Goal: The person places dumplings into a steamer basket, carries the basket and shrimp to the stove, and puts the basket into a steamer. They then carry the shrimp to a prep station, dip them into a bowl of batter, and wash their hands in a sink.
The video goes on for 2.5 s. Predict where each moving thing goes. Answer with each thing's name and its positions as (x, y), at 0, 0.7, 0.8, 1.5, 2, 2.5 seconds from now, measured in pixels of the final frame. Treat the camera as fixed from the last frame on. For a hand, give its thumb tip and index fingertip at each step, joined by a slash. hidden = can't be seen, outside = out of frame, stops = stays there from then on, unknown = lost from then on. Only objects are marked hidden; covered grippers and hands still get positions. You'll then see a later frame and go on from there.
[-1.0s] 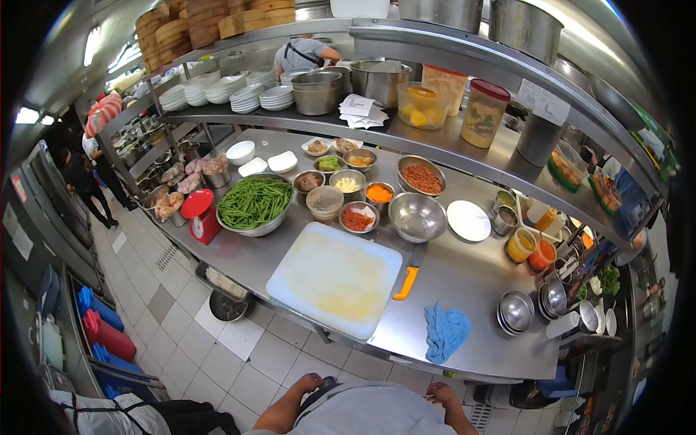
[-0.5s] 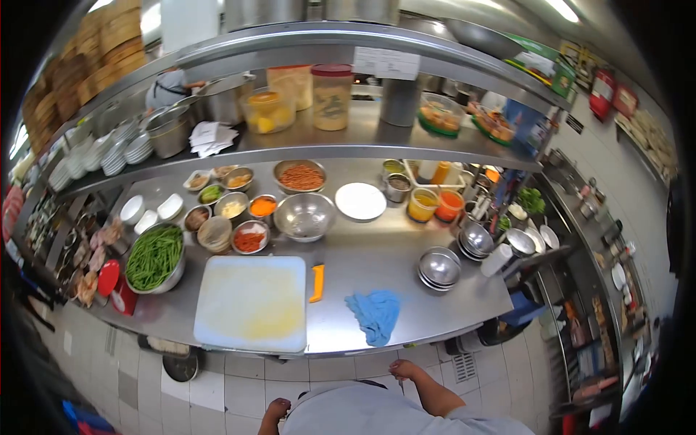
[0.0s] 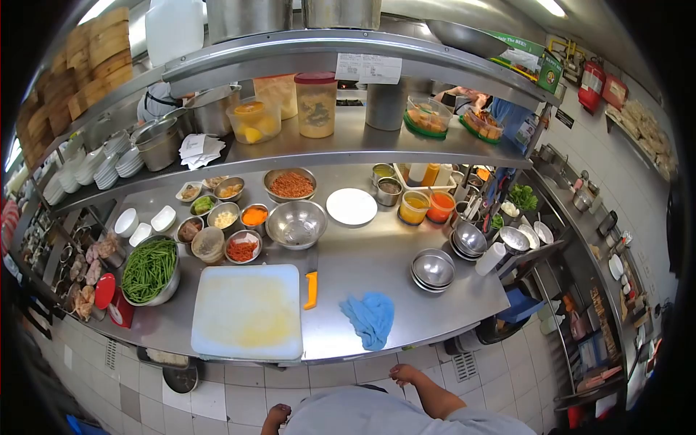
left hand: (291, 405)/(290, 405) (292, 407)/(290, 407) (292, 406)/(290, 406) (289, 411)/(288, 412) outside outside
right hand: (387, 373)/(389, 371) (387, 373)/(388, 369) (387, 373)/(388, 370) (383, 376)/(386, 376) (330, 379)/(332, 376) (302, 382)/(305, 379)

